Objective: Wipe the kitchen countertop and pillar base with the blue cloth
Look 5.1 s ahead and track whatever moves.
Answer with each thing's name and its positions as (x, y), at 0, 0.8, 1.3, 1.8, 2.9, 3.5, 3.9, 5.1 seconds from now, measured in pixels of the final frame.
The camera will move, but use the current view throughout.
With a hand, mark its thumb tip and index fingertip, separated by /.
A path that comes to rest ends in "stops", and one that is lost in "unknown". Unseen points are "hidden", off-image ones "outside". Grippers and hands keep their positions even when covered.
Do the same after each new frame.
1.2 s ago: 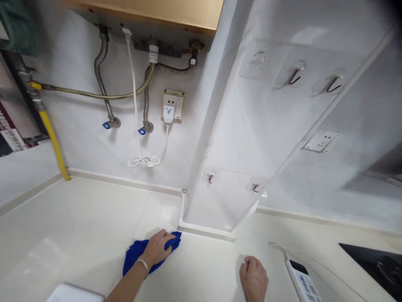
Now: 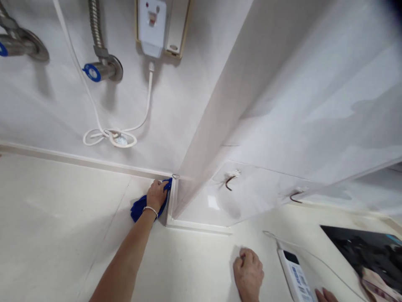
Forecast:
blue cloth: (144, 205) (130, 243) (153, 235) (158, 234) (163, 209) (162, 220) (155, 250) (162, 213)
left hand: (165, 190)/(167, 183) (157, 230)/(162, 221) (152, 206)/(153, 202) (166, 202)/(162, 198) (174, 188)/(172, 183) (169, 196)/(165, 191) (165, 218)/(158, 210) (169, 189)/(165, 185)

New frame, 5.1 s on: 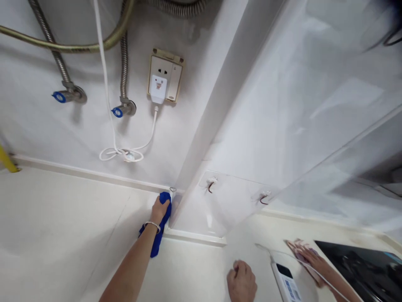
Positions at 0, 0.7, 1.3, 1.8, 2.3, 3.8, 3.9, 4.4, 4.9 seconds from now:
blue cloth: (161, 223) (156, 254) (160, 233) (158, 232) (154, 260) hidden (158, 234) (152, 259) (156, 249)
left hand: (167, 200)/(164, 197) (167, 223)/(161, 213) (169, 204)/(165, 201) (168, 204)/(165, 200) (164, 225)/(160, 218) unknown

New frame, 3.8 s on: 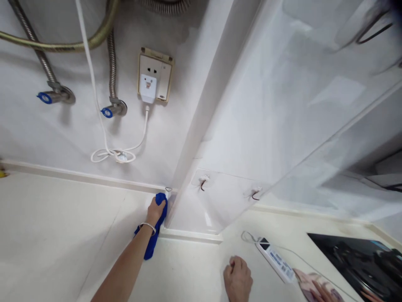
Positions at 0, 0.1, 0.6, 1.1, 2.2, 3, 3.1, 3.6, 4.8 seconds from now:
blue cloth: hidden (155, 234) (149, 259) (153, 250) (152, 256) (155, 242) (155, 239) (158, 223) (151, 265)

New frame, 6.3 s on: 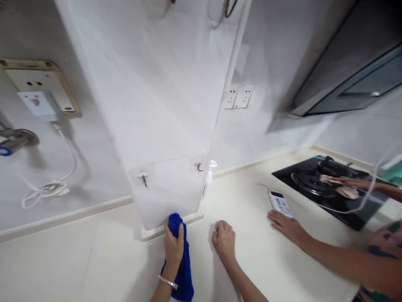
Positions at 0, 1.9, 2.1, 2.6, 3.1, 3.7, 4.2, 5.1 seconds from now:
blue cloth: (183, 258) (185, 286) (183, 298) outside outside outside outside (187, 258)
left hand: (181, 226)/(173, 221) (173, 275)/(179, 259) (173, 285)/(176, 266) outside outside outside outside/(167, 298) (160, 248)/(155, 245)
right hand: (220, 233)/(217, 231) (197, 301)/(189, 283) outside/(184, 301) outside outside outside/(227, 301) (222, 284)/(216, 267) (207, 223)/(205, 218)

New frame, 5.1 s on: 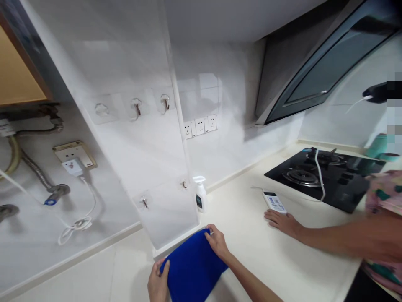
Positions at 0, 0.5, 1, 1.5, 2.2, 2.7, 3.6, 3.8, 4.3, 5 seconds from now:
blue cloth: (193, 268) (187, 260) (185, 265) (187, 264) (181, 271) (176, 270) (191, 262) (189, 264) (182, 267) (193, 259)
left hand: (168, 261)/(165, 262) (165, 245)/(162, 249) (162, 250)/(158, 254) (126, 279)/(120, 275) (127, 284)/(116, 278) (126, 283)/(115, 277) (126, 284)/(116, 280) (125, 284)/(116, 280) (125, 283)/(116, 278) (126, 281)/(115, 275)
right hand: (207, 233)/(206, 229) (203, 228)/(200, 225) (202, 244)/(196, 231) (202, 245)/(194, 230) (179, 261)/(174, 243) (179, 262)/(171, 246) (196, 247)/(193, 231) (184, 258)/(180, 241) (173, 266)/(168, 250) (208, 240)/(198, 230)

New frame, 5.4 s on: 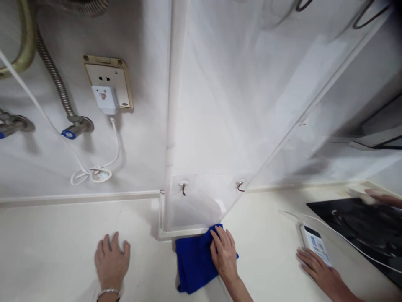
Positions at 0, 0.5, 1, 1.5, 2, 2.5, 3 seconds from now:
blue cloth: (200, 258) (205, 255) (201, 259) (197, 256) (197, 254) (183, 255) (225, 253)
right hand: (214, 241)/(210, 230) (194, 255)/(185, 246) (190, 237)/(184, 231) (181, 241)/(177, 232) (178, 253)/(170, 237) (168, 251)/(161, 235) (212, 243)/(208, 230)

